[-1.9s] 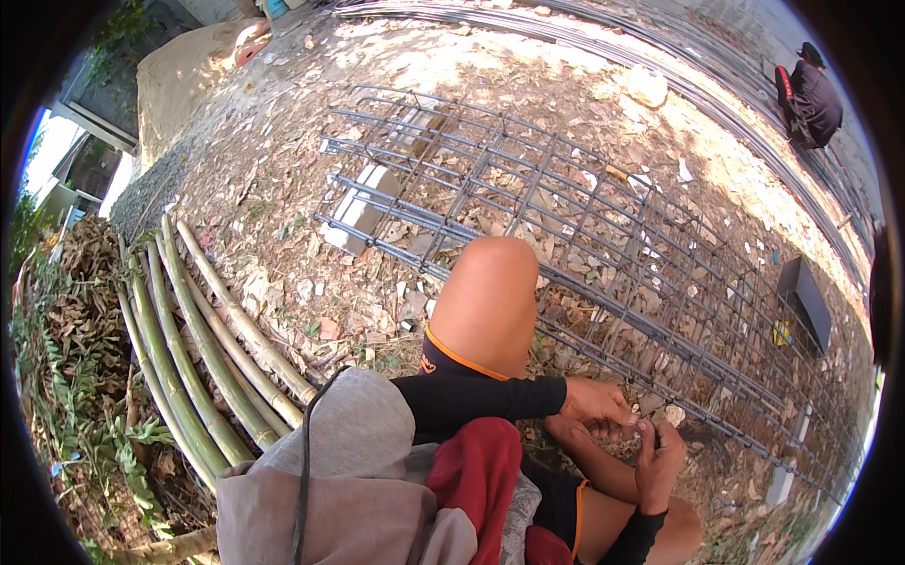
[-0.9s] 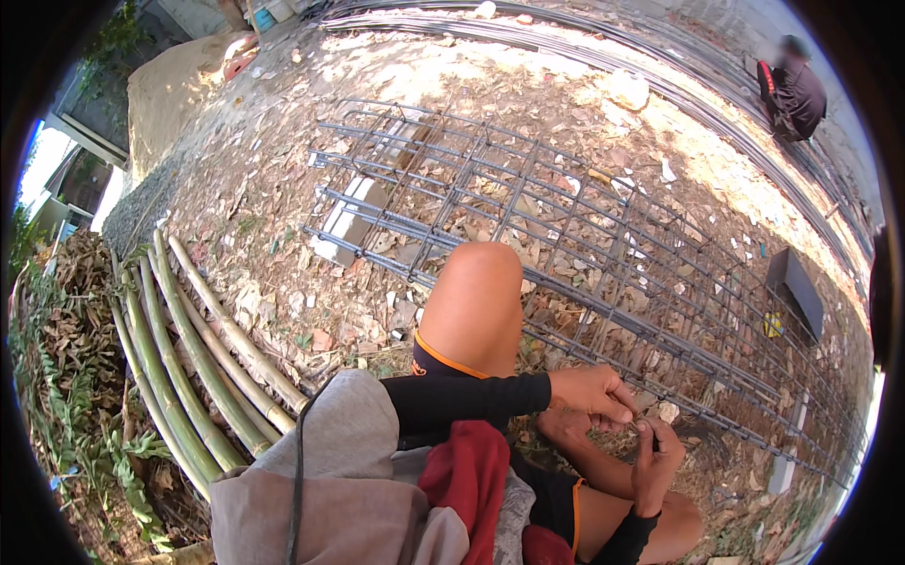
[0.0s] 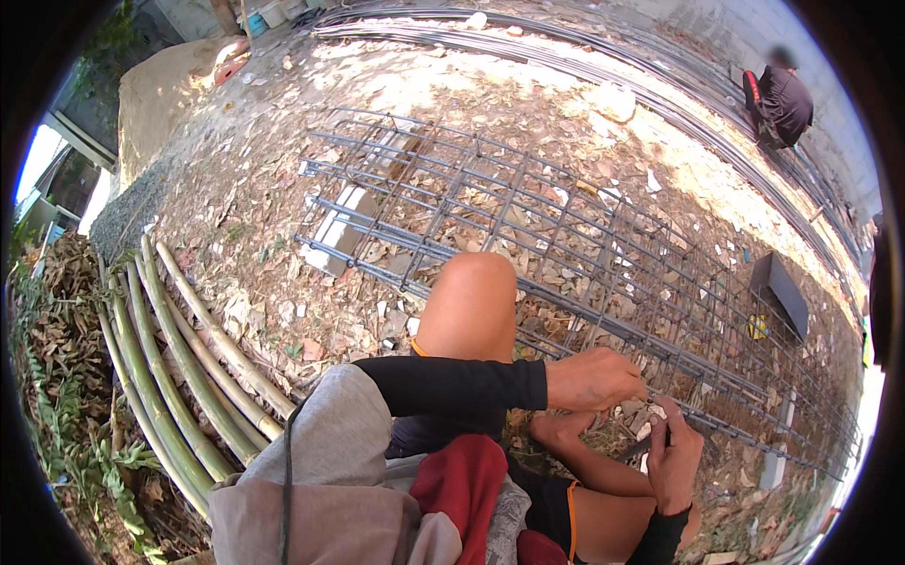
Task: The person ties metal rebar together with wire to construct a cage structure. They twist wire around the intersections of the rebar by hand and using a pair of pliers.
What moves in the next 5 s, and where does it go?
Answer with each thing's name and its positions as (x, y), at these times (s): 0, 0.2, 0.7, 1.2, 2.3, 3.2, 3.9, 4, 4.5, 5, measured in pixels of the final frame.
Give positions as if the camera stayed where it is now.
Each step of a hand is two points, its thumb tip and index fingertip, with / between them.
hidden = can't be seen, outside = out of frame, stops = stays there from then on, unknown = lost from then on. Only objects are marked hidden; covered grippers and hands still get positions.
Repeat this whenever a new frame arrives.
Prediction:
thin piece of tie wire: (651, 398) (657, 399) (728, 390) (646, 419) (648, 420) (654, 378) (656, 389) (656, 391) (653, 395) (655, 399)
left hand: (623, 401)/(634, 395) (633, 405)/(650, 397) (679, 376)/(685, 364) (659, 379)/(646, 369) (662, 392)/(655, 388) (648, 392)/(647, 391) (653, 395)/(647, 391) stops
right hand: (660, 426)/(659, 406) (676, 421)/(673, 400) (760, 430)/(761, 420) (645, 460)/(644, 457) (651, 444)/(648, 440) (664, 380)/(667, 379) (662, 392)/(663, 400) (663, 396)/(658, 403) (656, 399)/(647, 399) (655, 404)/(652, 410)

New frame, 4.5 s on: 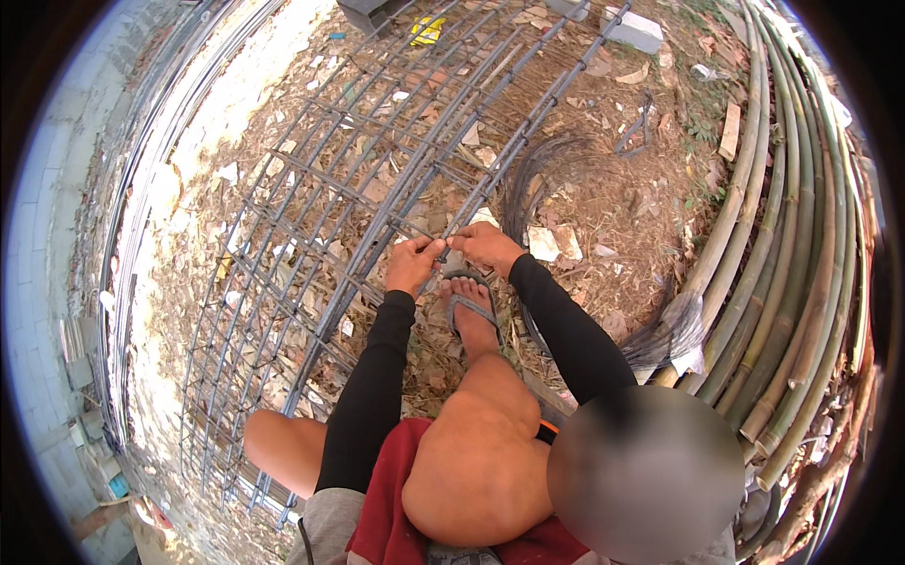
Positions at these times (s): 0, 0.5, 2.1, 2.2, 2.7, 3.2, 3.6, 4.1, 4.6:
thin piece of tie wire: (447, 242) (449, 244) hidden hidden hidden hidden (421, 216) (436, 225) (446, 249)
left hand: (443, 241)/(441, 247) (443, 241)/(442, 246) (462, 228)/(450, 231) (457, 238)/(443, 243) (468, 232)/(458, 240) (461, 230)/(453, 234) (450, 237)/(445, 235) (466, 231)/(462, 225) (452, 253)/(448, 241)
right hand: (451, 241)/(453, 245) (454, 249)/(464, 250) (439, 245)/(442, 237) (440, 253)/(437, 243) (438, 248)/(440, 243) (455, 267)/(459, 263) (420, 209)/(423, 198) (419, 220)/(439, 215) (426, 224)/(428, 225)

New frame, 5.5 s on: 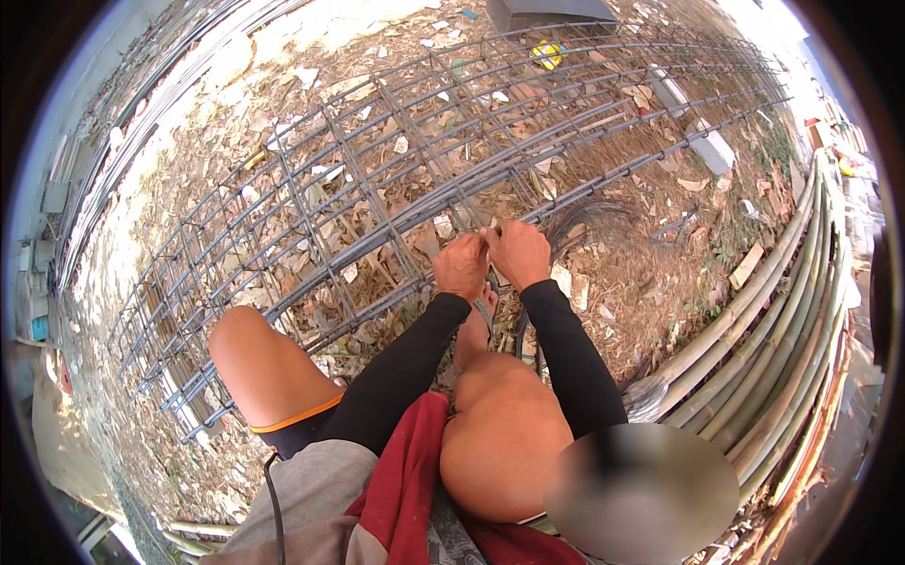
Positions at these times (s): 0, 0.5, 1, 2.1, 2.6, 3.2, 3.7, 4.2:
metal pliers with dark handles: hidden hidden hidden (567, 316) (520, 288) (523, 278) (522, 271) (519, 280)
right hand: (494, 232)/(501, 235) (496, 246)/(497, 248) (502, 242)/(500, 243) (560, 337)/(559, 316) (536, 325)/(538, 288) (539, 312)/(538, 282) (538, 295)/(534, 272) (525, 308)/(541, 283)

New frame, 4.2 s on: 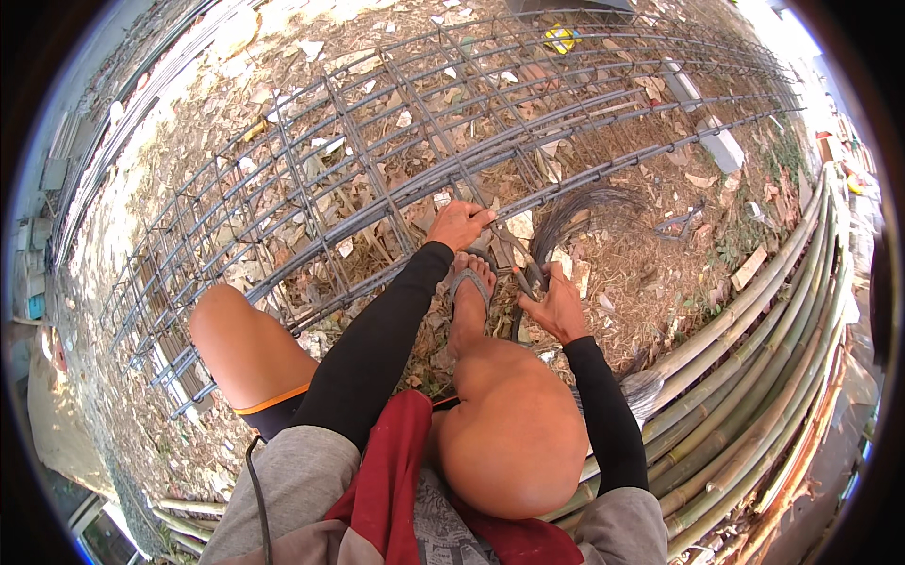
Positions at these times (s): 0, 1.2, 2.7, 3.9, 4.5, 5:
thin piece of tie wire: (495, 218) (481, 215) (476, 216) (491, 216) (493, 214) (490, 224)
left hand: (492, 212)/(482, 219) (482, 203)/(458, 224) (480, 204)/(456, 225) (494, 204)/(465, 225) (497, 204)/(465, 228) (488, 214)/(475, 220)
right hand: (525, 291)/(543, 266) (526, 293)/(537, 272) (513, 284)/(506, 296) (503, 304)/(502, 300) (523, 292)/(527, 282) (510, 294)/(501, 297)

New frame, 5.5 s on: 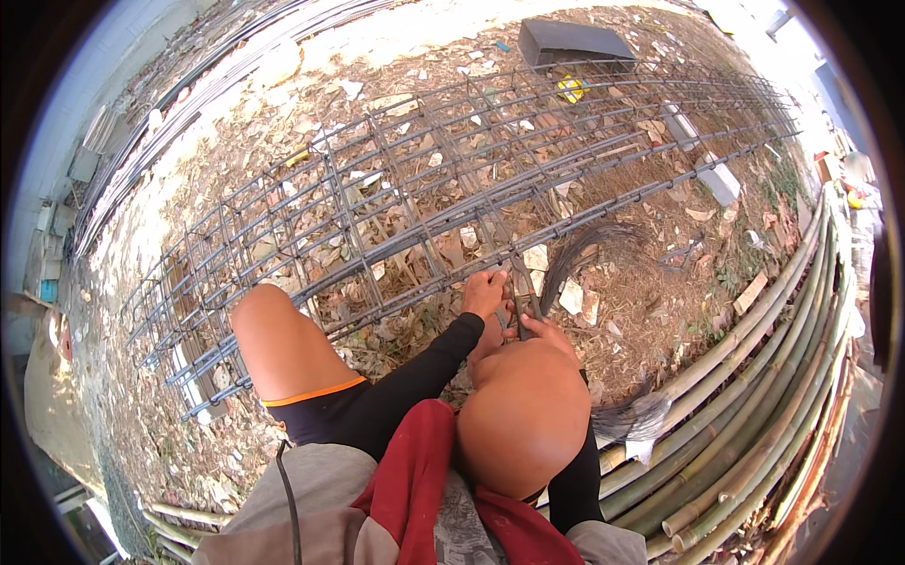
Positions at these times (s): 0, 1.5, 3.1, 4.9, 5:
thin piece of tie wire: (506, 268) (463, 244) hidden hidden hidden
left hand: (503, 271)/(505, 280) (390, 242)/(392, 225) (337, 465)/(336, 460) (323, 539)/(334, 543) (343, 540)/(353, 543)
right hand: (525, 318)/(515, 314) (530, 267)/(537, 271) (501, 154)/(498, 135) (393, 210)/(407, 192) (397, 195)/(411, 190)

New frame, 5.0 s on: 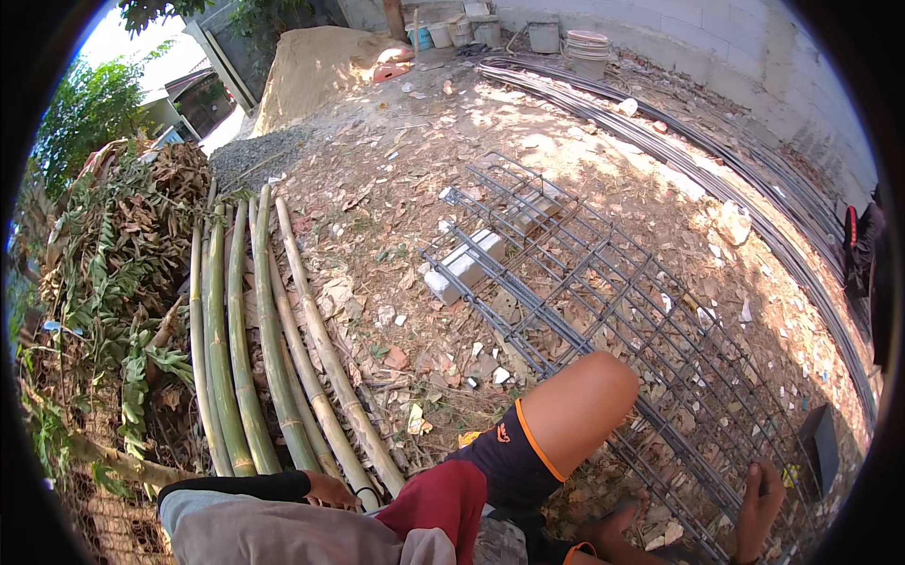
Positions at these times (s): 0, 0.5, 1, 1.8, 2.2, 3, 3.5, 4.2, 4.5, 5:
thin piece of tie wire: hidden hidden hidden hidden hidden hidden hidden (755, 453) (761, 463) (701, 449)
left hand: (354, 456)/(347, 462) (352, 522)/(350, 527) (334, 545)/(334, 549) (444, 425)/(436, 431) (412, 412)/(413, 435) (396, 426)/(405, 450) (404, 449)/(389, 457) (408, 465)/(388, 471) (423, 397)/(400, 404) (687, 440)/(691, 435)
right hand: (758, 466)/(755, 467) (762, 457)/(758, 454) (768, 456)/(763, 451) (770, 478)/(770, 473) (751, 463)/(760, 462) (742, 466)/(740, 463) (750, 463)/(749, 460) (757, 464)/(756, 459) (761, 474)/(762, 468) (712, 470)/(708, 462)

